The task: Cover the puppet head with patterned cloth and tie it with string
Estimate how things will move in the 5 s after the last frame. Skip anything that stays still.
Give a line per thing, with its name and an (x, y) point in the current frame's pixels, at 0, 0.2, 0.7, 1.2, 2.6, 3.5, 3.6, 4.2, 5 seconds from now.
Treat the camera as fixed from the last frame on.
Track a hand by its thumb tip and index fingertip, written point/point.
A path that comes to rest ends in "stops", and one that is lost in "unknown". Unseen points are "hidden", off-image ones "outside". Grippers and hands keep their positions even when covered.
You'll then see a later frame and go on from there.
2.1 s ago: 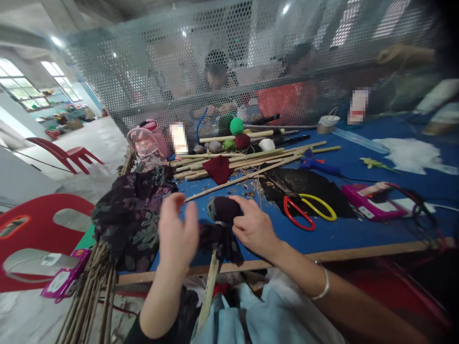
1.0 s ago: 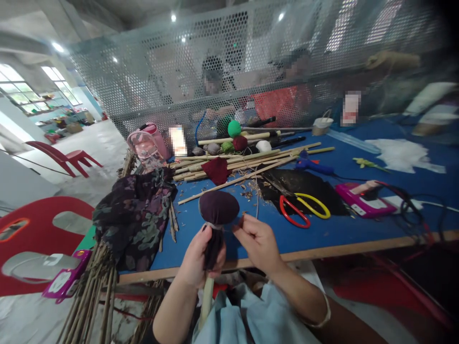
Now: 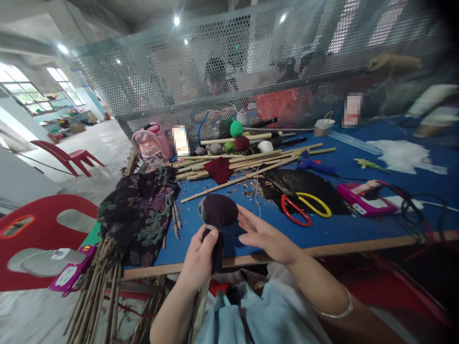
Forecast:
cloth-covered puppet head on a stick: (219, 211) (222, 213) (213, 210) (218, 208) (232, 208) (230, 233) (282, 269) (217, 209) (298, 267)
thin white string: (257, 206) (252, 210) (248, 227) (253, 205) hidden hidden (240, 245) (232, 267) (258, 262)
left hand: (217, 229)/(220, 236) (220, 231)/(225, 232) (215, 229)/(217, 234) (216, 224)/(220, 224) (197, 211)/(203, 211) (237, 264)/(230, 272) (259, 295)/(258, 291) (225, 238)/(218, 235) (293, 328)/(281, 330)
right hand: (236, 237)/(226, 213) (231, 245)/(219, 219) (235, 232)/(243, 199) (235, 232)/(232, 219) (229, 228)/(230, 196) (233, 229)/(233, 236) (231, 238)/(234, 238) (243, 290)/(264, 303) (220, 245)/(240, 245)

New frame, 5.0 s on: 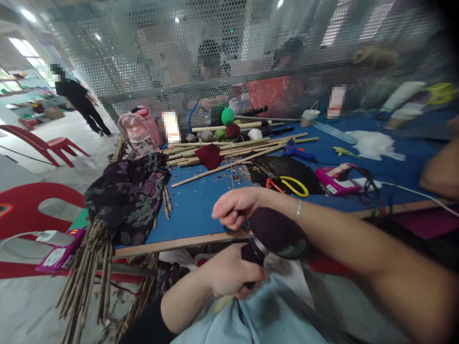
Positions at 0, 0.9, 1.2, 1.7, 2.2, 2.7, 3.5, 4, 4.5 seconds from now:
cloth-covered puppet head on a stick: (277, 233) (222, 191) (264, 217) (230, 196) (227, 191) (235, 196) stops
thin white string: (243, 231) (238, 225) (233, 225) (227, 225) (227, 217) (230, 215) (231, 210) stops
left hand: (269, 281)/(259, 282) (227, 222)/(217, 225) (256, 256)/(246, 253) (233, 228)/(226, 228) (230, 227)/(225, 225) (224, 228)/(225, 220) (194, 215)/(185, 204) (196, 204)/(184, 196) (230, 233)/(222, 218)
right hand: (210, 218)/(228, 218) (248, 226)/(273, 246) unknown

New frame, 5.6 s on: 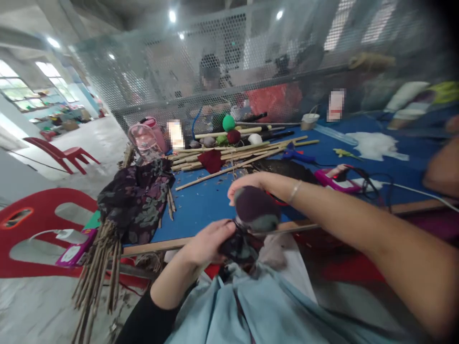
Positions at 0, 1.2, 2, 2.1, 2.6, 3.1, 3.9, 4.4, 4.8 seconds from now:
cloth-covered puppet head on a stick: (256, 209) (207, 189) (229, 194) (228, 196) (221, 199) (230, 198) (211, 205) (227, 210) (225, 194)
thin white string: (240, 227) (223, 211) (224, 212) (223, 213) (212, 218) (217, 217) (217, 229) (216, 239) (224, 219)
left hand: (234, 220)/(239, 232) (201, 208)/(215, 226) (228, 231)/(231, 222) (228, 234)/(231, 221) (213, 236)/(217, 217) unknown
right hand: (220, 191)/(234, 190) (244, 188)/(256, 203) (241, 197)/(250, 206) (241, 196)/(245, 204) (214, 216)/(221, 186) (222, 215)/(228, 185) (203, 224)/(211, 189) (229, 234)/(230, 192) (249, 221)/(238, 208)

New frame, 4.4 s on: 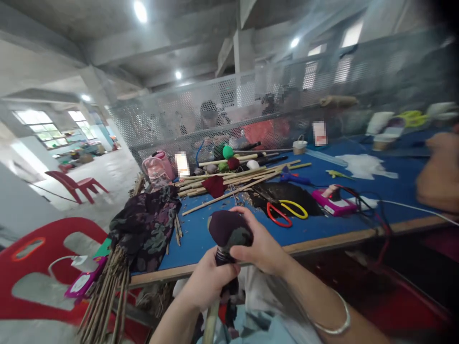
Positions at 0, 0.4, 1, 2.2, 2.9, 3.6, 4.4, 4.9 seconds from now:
cloth-covered puppet head on a stick: (229, 229) (228, 215) (243, 213) (213, 201) (239, 218) (219, 207) (215, 207) (217, 211)
thin white string: (222, 256) (228, 239) (235, 232) (223, 214) (232, 239) (216, 223) (225, 220) (221, 222)
left hand: (240, 267)/(235, 262) (244, 248)/(238, 245) (241, 238)/(239, 237) (220, 221)/(215, 222) (233, 243)/(238, 245) (216, 220)/(221, 221) (212, 220)/(214, 224) (210, 225)/(218, 231)
right hand: (232, 250)/(231, 213) (251, 241)/(240, 228) (233, 217)/(240, 212) (247, 208)/(258, 228) (227, 201)/(242, 212) (219, 237)/(237, 243) (236, 216)/(247, 230) (225, 213)/(245, 215)

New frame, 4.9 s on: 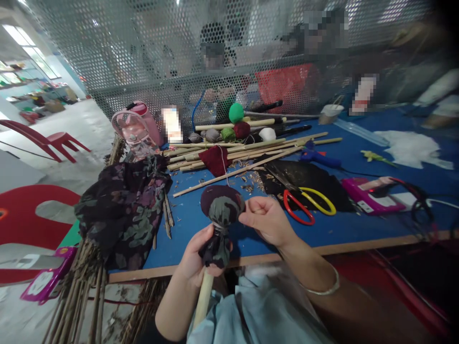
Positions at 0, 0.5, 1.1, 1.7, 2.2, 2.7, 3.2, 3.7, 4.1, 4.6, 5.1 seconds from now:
cloth-covered puppet head on a stick: (222, 204) (223, 200) (224, 204) (225, 201) (240, 208) (241, 204) (257, 226) (221, 196) (215, 189) (211, 190) (261, 234)
thin white string: (229, 227) (226, 223) (231, 224) (224, 223) (234, 227) (235, 221) (235, 182) (232, 230) (222, 218) (237, 229) (234, 191)
left hand: (211, 226)/(223, 233) (219, 222)/(228, 228) (236, 240)/(227, 231) (213, 239)/(225, 237) (227, 239)/(230, 246) (247, 237)/(236, 217) (231, 254)/(240, 239) (210, 217)/(215, 211) (207, 211)/(213, 210) (203, 214)/(208, 217) (230, 250)/(243, 252)
right hand: (238, 217)/(265, 217) (233, 211)/(262, 214) (242, 212)/(262, 224) (248, 214)/(252, 215) (265, 207)/(241, 207) (252, 203)/(248, 207) (229, 218)/(245, 233) (264, 250)/(276, 261) (248, 247)/(283, 258) (253, 241)/(280, 252) (225, 204)/(237, 211)

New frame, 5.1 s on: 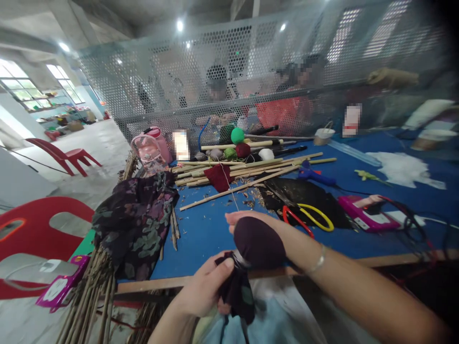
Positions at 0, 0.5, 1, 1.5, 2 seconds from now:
cloth-covered puppet head on a stick: (259, 244) (226, 215) (242, 218) (232, 216) (237, 218)
thin white string: (235, 204) (226, 240) (228, 235) (236, 244) (243, 242)
left hand: (232, 256)/(244, 261) (216, 236)/(219, 228) (233, 248)/(228, 230) (223, 241)/(222, 230) (226, 242)/(225, 230)
right hand: (228, 216)/(238, 223) (238, 250)/(241, 258) (229, 249)/(223, 259) (250, 252)/(245, 258) (260, 248)/(255, 251)

